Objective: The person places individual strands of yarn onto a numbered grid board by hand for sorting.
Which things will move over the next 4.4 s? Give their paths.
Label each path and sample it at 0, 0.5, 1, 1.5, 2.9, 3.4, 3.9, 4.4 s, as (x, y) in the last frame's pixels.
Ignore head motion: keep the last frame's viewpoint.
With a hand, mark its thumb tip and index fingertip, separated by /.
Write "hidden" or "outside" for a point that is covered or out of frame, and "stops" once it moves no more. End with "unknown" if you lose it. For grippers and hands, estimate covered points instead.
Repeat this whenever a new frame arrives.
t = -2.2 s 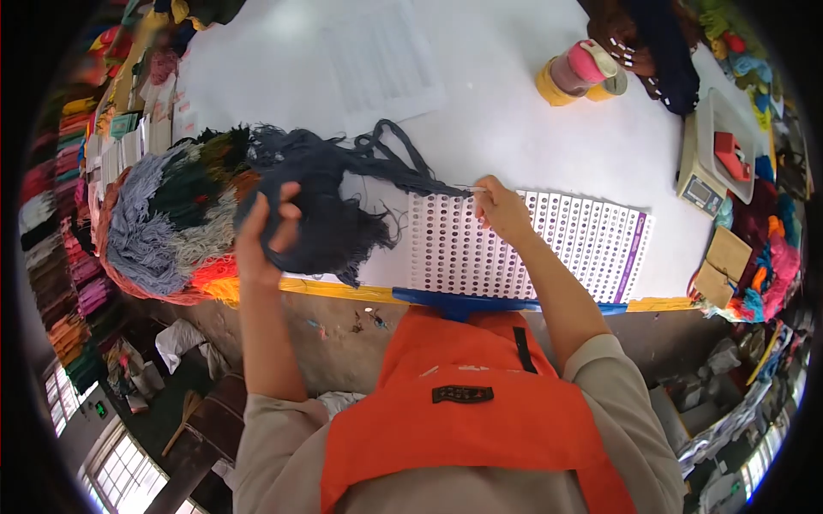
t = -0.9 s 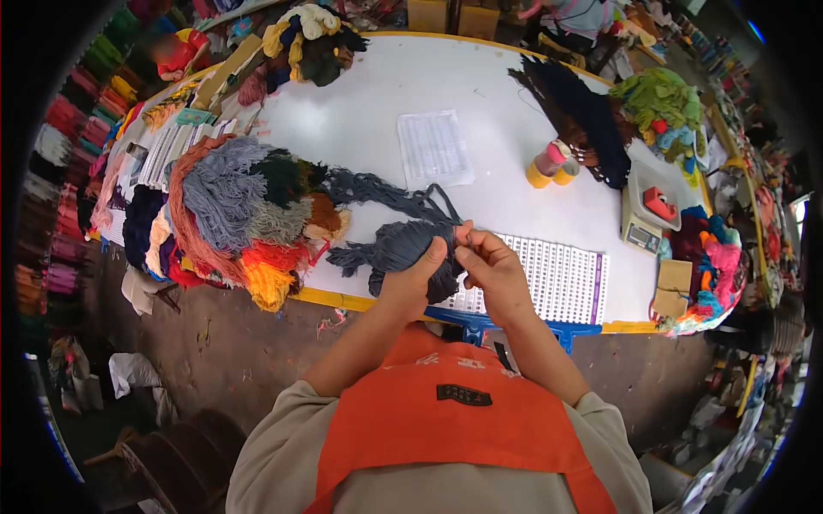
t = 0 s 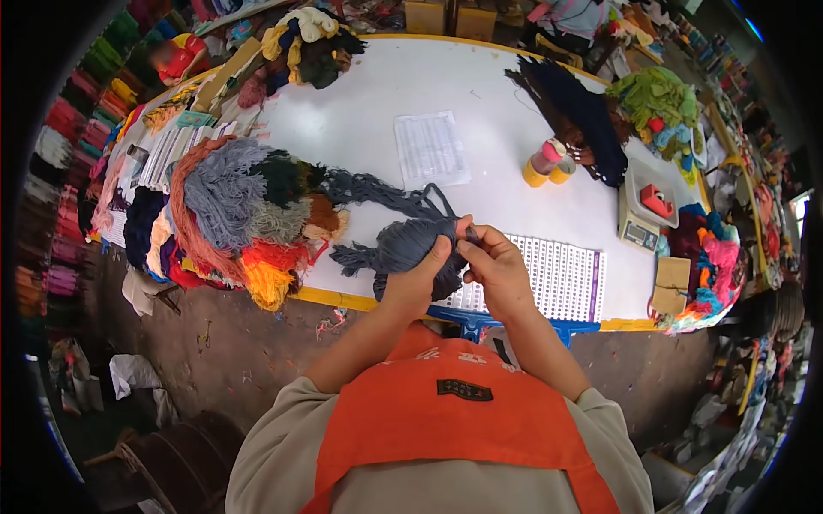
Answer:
large blue-gray yarn bundle: (411, 252) (414, 248) (409, 245) (412, 244) (401, 237) (370, 248) (373, 225) (421, 230)
thin bunch of blue-gray yarn strands: hidden hidden hidden hidden (462, 262) (541, 255) (610, 273) (559, 247)
left hand: (444, 236)/(465, 226) (452, 234)/(464, 227) (426, 221)/(454, 219) (449, 236)/(458, 227) (424, 223)/(442, 228) (289, 194)/(289, 198) (313, 187)/(321, 184) (488, 232)/(481, 240)
right hand: (467, 242)/(463, 237) (470, 240)/(465, 230) (464, 238)/(460, 234) (464, 240)/(459, 230) (481, 247)/(476, 252) (631, 235)/(629, 239) (643, 260)/(641, 255) (500, 229)/(500, 229)

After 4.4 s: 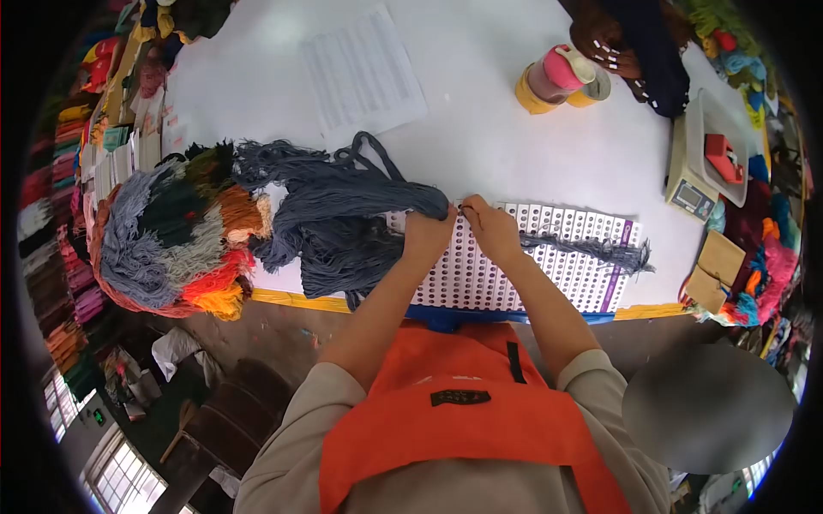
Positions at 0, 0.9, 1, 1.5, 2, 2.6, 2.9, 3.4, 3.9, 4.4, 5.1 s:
large blue-gray yarn bundle: (347, 225) (353, 222) (352, 223) (361, 227) (336, 236) (286, 283) (252, 369) (243, 446) (249, 467) (257, 475) (247, 462)
thin bunch of blue-gray yarn strands: (566, 247) (570, 244) (571, 245) (561, 239) (389, 204) hidden hidden hidden hidden hidden hidden
left hand: (452, 209)/(444, 217) (448, 209)/(447, 212) (447, 212)/(445, 213) (455, 235)/(457, 219) (278, 200)/(287, 214) (269, 270)/(321, 256) (250, 377)/(310, 371) (265, 454)/(277, 434) (262, 484)/(285, 472) (267, 494)/(299, 471) (237, 478)/(279, 465)
right hand: (468, 210)/(469, 206) (477, 217)/(476, 211) (476, 216)/(476, 210) (468, 224)/(470, 207) (469, 205)/(472, 210) (427, 240)/(434, 213) (323, 340)/(305, 306) (281, 471)/(277, 463) (298, 489)/(296, 484) (296, 499)/(295, 489) (297, 482)/(293, 468)

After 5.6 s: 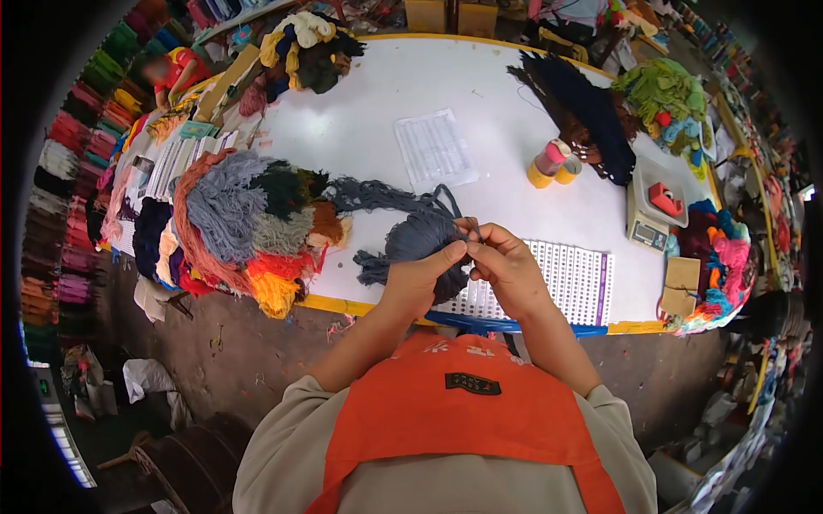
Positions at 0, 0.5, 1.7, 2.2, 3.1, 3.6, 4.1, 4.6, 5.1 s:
large blue-gray yarn bundle: (419, 247) (419, 250) (421, 258) (425, 258) (422, 255) (428, 247) (428, 236) (433, 232) (436, 233)
left hand: (459, 243)/(465, 230) (444, 249)/(467, 226) (436, 236)/(474, 231) (460, 251)/(470, 245) (454, 240)/(471, 234) (463, 235)/(469, 231) (456, 224)/(465, 221) (469, 226)/(473, 221) (470, 227)/(476, 218)
right hand: (471, 243)/(468, 237) (471, 241)/(465, 234) (469, 258)/(465, 252) (478, 256)/(472, 236) (473, 253)/(472, 243) (484, 244)/(482, 243) (481, 237)/(477, 243) (485, 230)/(481, 232) (500, 219)/(495, 220)

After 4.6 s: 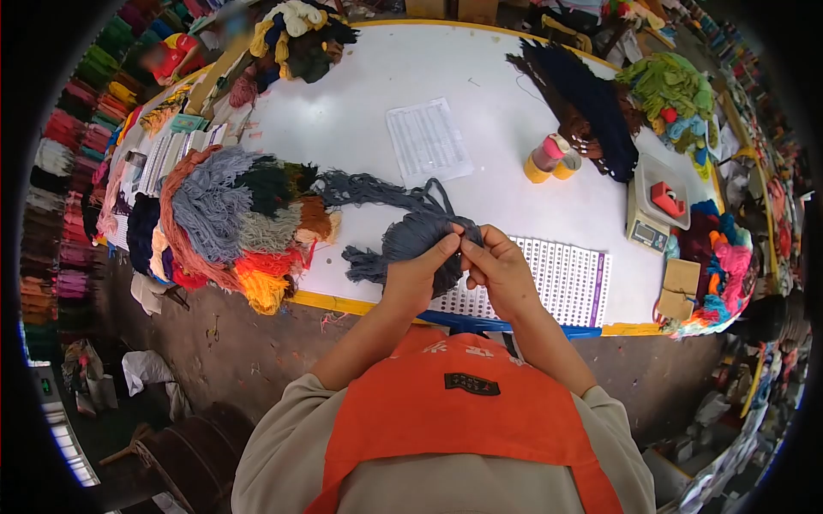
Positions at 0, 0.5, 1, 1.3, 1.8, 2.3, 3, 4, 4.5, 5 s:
large blue-gray yarn bundle: (411, 244) (414, 245) (363, 259) (328, 256) (416, 231) (432, 236) (440, 230) (436, 224) (397, 211) (401, 212)
thin bunch of blue-gray yarn strands: hidden (480, 223) (544, 246) (553, 280) (583, 269) (576, 260) (570, 256) (466, 221) hidden hidden
left hand: (450, 238)/(455, 232) (451, 239)/(458, 229) (274, 197)/(287, 197) (212, 203)/(216, 203) (472, 224)/(476, 226) (497, 235)/(491, 239) (493, 230)/(493, 233) (414, 200)/(419, 206) (364, 175)/(368, 180) (334, 259)/(348, 193)
right hand: (467, 243)/(463, 244) (484, 231)/(479, 232) (643, 251)/(636, 249) (682, 264)/(677, 266) (531, 239)/(530, 239) (508, 235)/(506, 234) (509, 236)/(506, 233) (508, 233)/(507, 236) (509, 233)/(508, 233) (481, 199)/(487, 186)

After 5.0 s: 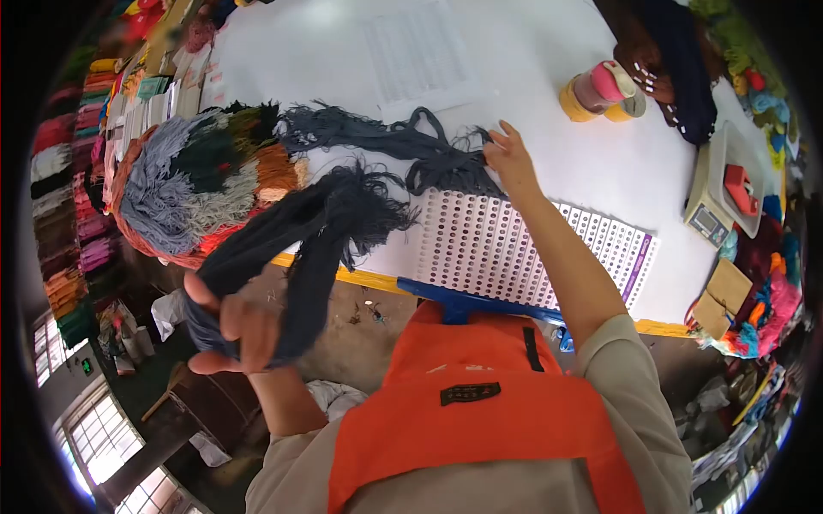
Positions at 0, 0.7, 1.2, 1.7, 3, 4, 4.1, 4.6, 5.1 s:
large blue-gray yarn bundle: (296, 251) (265, 353) (265, 411) (265, 428) (284, 438) (294, 436) (292, 441) (293, 455) (301, 461)
left hand: (200, 378)/(192, 273) (274, 384)/(334, 329) (296, 438)/(337, 395) (255, 449)/(321, 428) (330, 463)/(342, 452) (283, 443)/(351, 428) (267, 460)/(340, 443) (308, 480)/(344, 464) (354, 486)/(355, 479)
right hand: (486, 148)/(499, 124) (341, 373)/(344, 359) (326, 446)/(324, 439) (342, 456)/(335, 437) (365, 475)/(357, 456) (376, 468)/(370, 454) (377, 461)/(374, 446) (364, 481)/(362, 474) (383, 497)/(373, 489)

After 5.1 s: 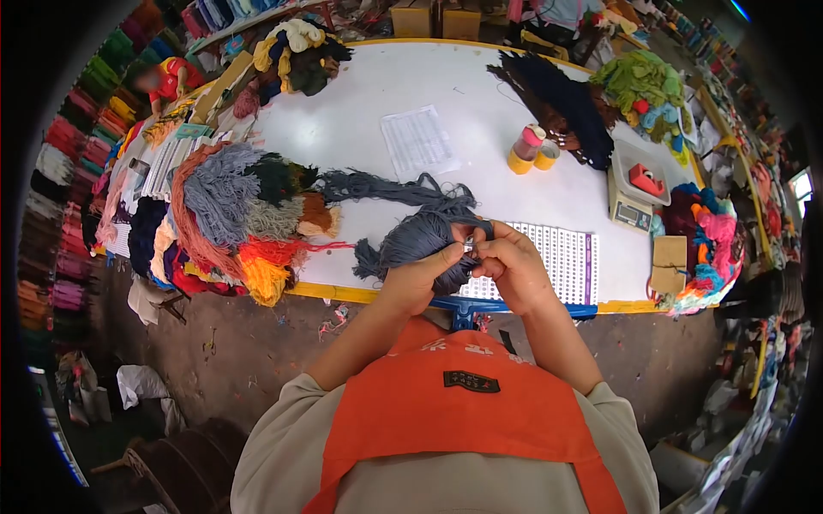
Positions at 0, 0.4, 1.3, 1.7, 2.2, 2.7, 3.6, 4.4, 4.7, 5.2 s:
large blue-gray yarn bundle: (415, 245) (420, 242) (373, 245) (384, 213) (417, 227) (434, 214) (425, 225) (425, 189) (434, 209) (432, 194)
thin bunch of blue-gray yarn strands: hidden (491, 222) (561, 247) (541, 269) (558, 247) (557, 242) (526, 255) (479, 203) (498, 219) (467, 200)
left hand: (461, 248)/(460, 240) (460, 239)/(475, 224) (285, 197)/(286, 199) (365, 188)/(372, 185) (492, 227)/(486, 234) (500, 215)/(500, 214) (499, 235)/(499, 229) (442, 178)/(441, 181) (493, 216)/(490, 214) (434, 181)/(435, 185)
right hand: (484, 241)/(476, 237) (487, 235)/(483, 234) (655, 229)/(652, 233) (610, 224)/(608, 224) (504, 217)/(504, 218) (505, 218)/(505, 218) (504, 225)/(499, 214) (502, 221)/(504, 219) stops

